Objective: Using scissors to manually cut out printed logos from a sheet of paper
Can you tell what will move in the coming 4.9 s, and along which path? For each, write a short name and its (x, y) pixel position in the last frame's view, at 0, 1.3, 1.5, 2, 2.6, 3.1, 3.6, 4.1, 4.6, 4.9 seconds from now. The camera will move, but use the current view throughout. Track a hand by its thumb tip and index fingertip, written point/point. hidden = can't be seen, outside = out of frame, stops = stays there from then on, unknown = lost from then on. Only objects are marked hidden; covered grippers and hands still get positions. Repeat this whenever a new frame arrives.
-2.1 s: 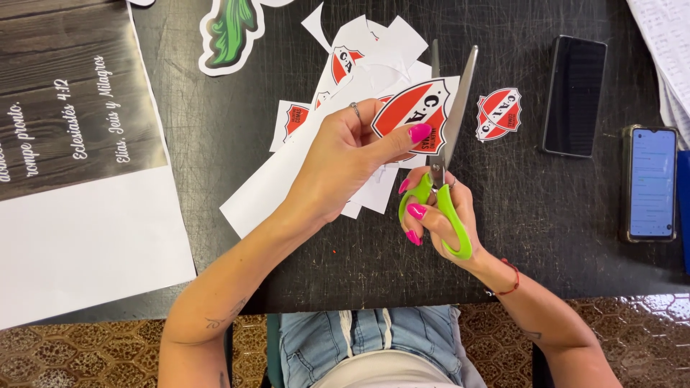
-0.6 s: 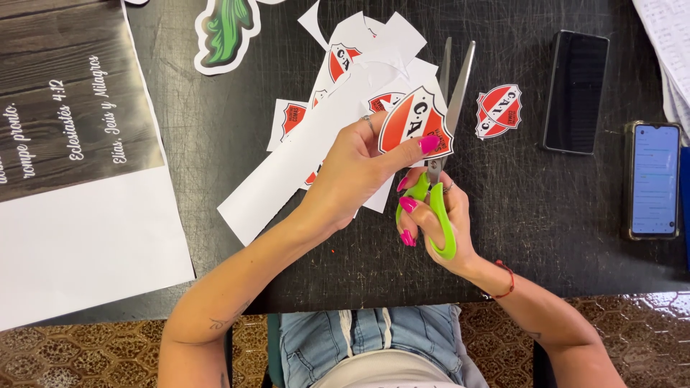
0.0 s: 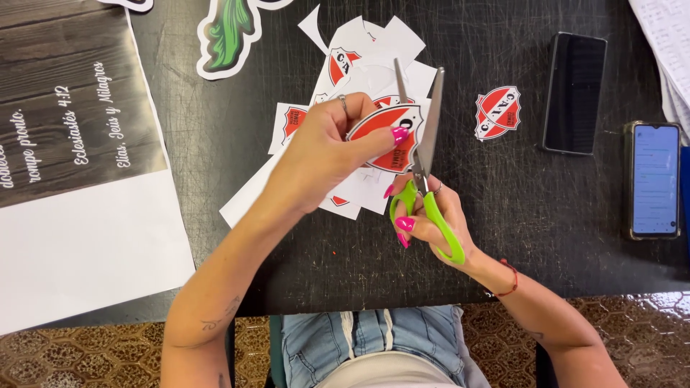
red shield paper logo: (386, 138) (380, 148) (384, 149) (391, 152) (400, 147) (411, 145) (417, 148) (422, 150) (424, 149) (391, 124)
left hand: (395, 135)/(364, 145) (389, 151)/(350, 149) (401, 147)/(363, 151) (398, 150)/(356, 154) (415, 140)/(369, 156) (418, 145)/(407, 150) (426, 147)/(424, 147) (425, 148)/(428, 153) (431, 148)/(424, 159) (402, 111)/(390, 120)
right hand: (397, 221)/(397, 195) (395, 219)/(392, 202) (393, 220)/(394, 204) (398, 222)/(395, 203) (401, 215)/(401, 201) (405, 209)/(402, 199) (404, 205)/(403, 198) (405, 208)/(403, 201) (402, 206)/(398, 195) (397, 210)/(394, 196)

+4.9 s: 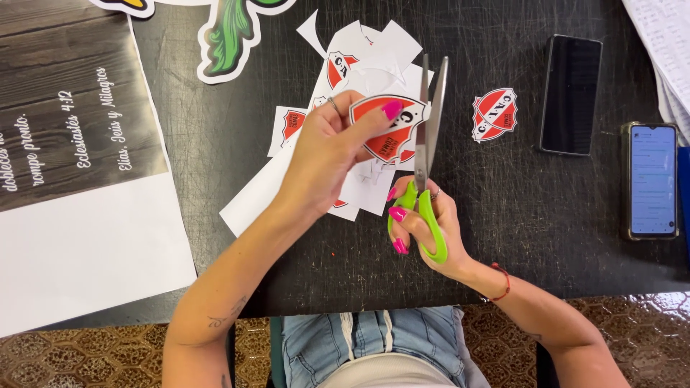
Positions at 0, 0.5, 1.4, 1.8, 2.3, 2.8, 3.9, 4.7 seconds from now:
green-handled scissors: (422, 179) (416, 181) (418, 181) (424, 182) (428, 180) (431, 179) (430, 181) (412, 169)
red shield paper logo: (386, 126) (383, 137) (385, 139) (394, 144) (399, 149) (404, 154) (410, 154) (484, 122)
left hand: (397, 113)/(386, 122) (394, 134)/(384, 134) (403, 131)/(395, 133) (409, 141)/(399, 143) (420, 139)/(408, 146) (414, 145)/(404, 150) (418, 148)/(408, 154) (349, 83)/(342, 86)
right hand: (394, 211)/(391, 197) (393, 216)/(388, 195) (394, 212)/(390, 197) (399, 214)/(392, 195) (404, 213)/(395, 195) (406, 210)/(397, 173) (402, 201)/(397, 187) (394, 199)/(390, 193)

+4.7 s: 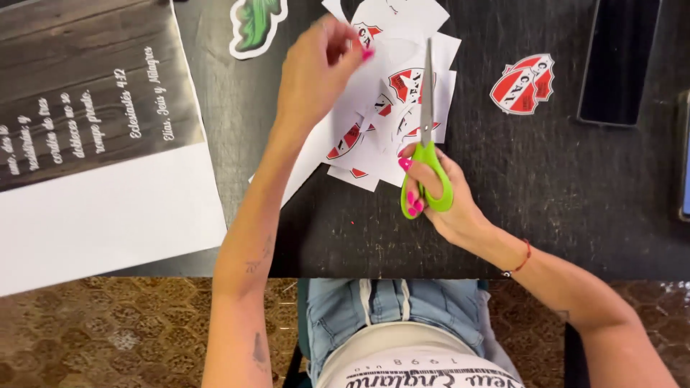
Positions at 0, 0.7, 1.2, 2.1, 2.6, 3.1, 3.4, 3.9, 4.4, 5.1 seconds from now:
green-handled scissors: (426, 134) (449, 115) (457, 99) (416, 140) (416, 141) (418, 142) (418, 143) (418, 145) stops
red shield paper logo: hidden (409, 88) (357, 71) (365, 73) (372, 79) (369, 78) (369, 79) (365, 80) (363, 81) (358, 82)
left hand: (364, 47)/(357, 51) (390, 90)/(385, 67) (341, 69)/(336, 60) (346, 75)/(339, 84) (354, 86)/(339, 91) (349, 83)/(339, 90) (351, 84)/(339, 91) (349, 86)/(336, 94) (343, 83)/(331, 97) (337, 84)/(334, 92)
right hand: (406, 164)/(403, 159) (420, 145)/(423, 139) (419, 133)/(430, 107) (392, 175)/(390, 144) (389, 174)/(390, 148) (393, 173)/(397, 157) (392, 172)/(395, 159) (392, 173)/(397, 162) (392, 174)/(394, 164) (391, 176)/(394, 168)

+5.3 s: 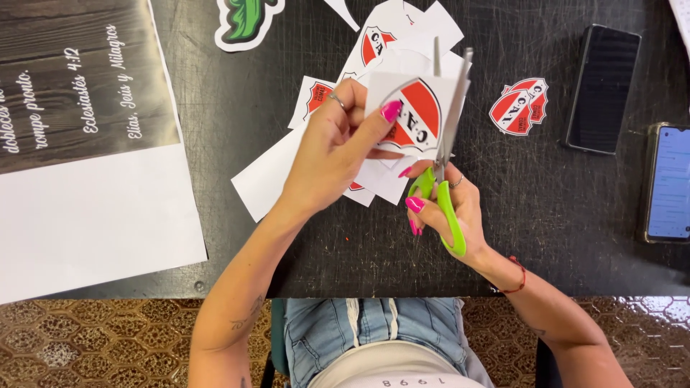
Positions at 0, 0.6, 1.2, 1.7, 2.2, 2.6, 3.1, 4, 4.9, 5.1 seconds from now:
green-handled scissors: (440, 168) (442, 168) (439, 169) (437, 172) (436, 172) (435, 172) (435, 173) (431, 174) stops
red shield paper logo: (410, 115) (411, 119) (408, 119) (404, 120) (402, 118) (399, 118) (397, 117) (391, 117) (385, 116) (385, 116)
left hand: (391, 112)/(381, 118) (394, 117)/(379, 124) (389, 113)/(364, 126) (388, 111)/(368, 123) (390, 109)/(380, 113) (387, 108)/(381, 112) (382, 107)/(381, 99) (376, 105)/(377, 91) (369, 101)/(372, 81) (369, 101)/(372, 81)
right hand: (408, 201)/(408, 177) (415, 199)/(413, 179) (412, 198)/(412, 185) (411, 201)/(413, 191) (411, 201)/(413, 193) (410, 201)/(411, 195) (410, 203)/(410, 197) stops

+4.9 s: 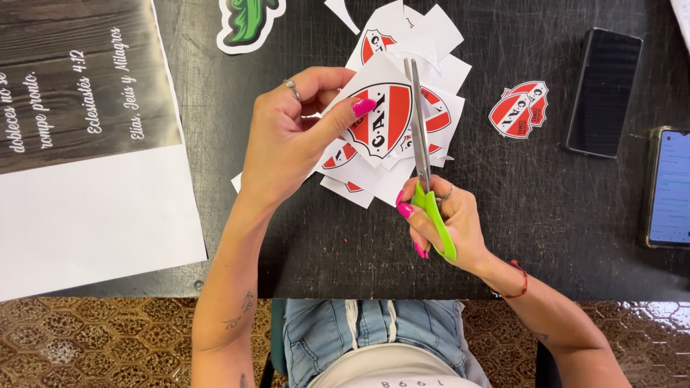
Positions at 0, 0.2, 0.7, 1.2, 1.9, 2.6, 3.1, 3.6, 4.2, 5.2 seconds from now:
green-handled scissors: (424, 176) (423, 175) (443, 163) (514, 130) (429, 164) (430, 163) (430, 163) (429, 167) (426, 172) (418, 180)
red shield paper logo: (379, 119) (379, 118) (380, 119) (413, 160) (385, 101) (394, 110) (395, 112) (393, 112) (384, 114) (367, 125)
left hand: (363, 104)/(366, 84) (363, 104)/(366, 84) (367, 97)/(353, 83) (421, 139)/(407, 99) (403, 107)/(392, 90) (406, 118)/(401, 103) (410, 118)/(404, 105) (408, 119)/(402, 108) (397, 123)/(391, 118) (386, 143)/(375, 139)
right hand: (403, 208)/(404, 204) (405, 207)/(404, 203) (415, 193)/(412, 186) (455, 156)/(479, 134) (407, 211)/(403, 173) (409, 200)/(404, 175) (410, 201)/(407, 177) (412, 203)/(407, 183) (411, 207)/(405, 192) (403, 215)/(399, 204)

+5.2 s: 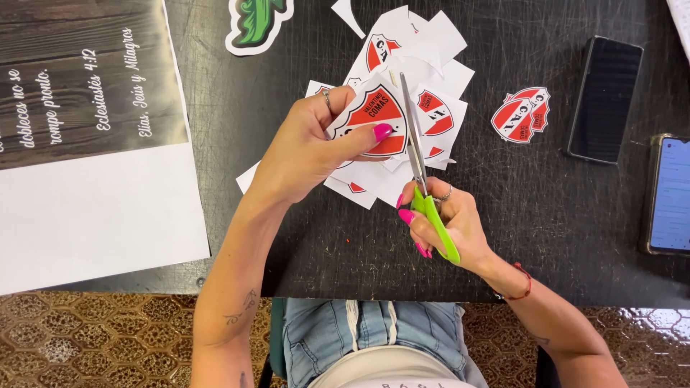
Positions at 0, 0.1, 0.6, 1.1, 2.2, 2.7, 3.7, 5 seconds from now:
green-handled scissors: (420, 181) (419, 181) (417, 185) (432, 176) (450, 166) (451, 164) (450, 166) (500, 140)
red shield paper logo: (373, 123) (371, 124) (362, 128) (393, 102) (420, 126) (419, 125) (416, 124) (413, 132)
left hand: (392, 141)/(380, 138) (388, 142)/(377, 138) (378, 145)/(369, 137) (386, 104)/(387, 97) (423, 145)/(422, 146) (419, 144)/(418, 142) (414, 145)/(413, 141) (421, 147)/(413, 144)
right hand: (406, 215)/(402, 204) (406, 216)/(403, 204) (404, 220)/(400, 209) (410, 208)/(409, 195) (423, 198)/(420, 179) (423, 197)/(421, 182) (426, 198)/(424, 187) (446, 164)/(467, 143)

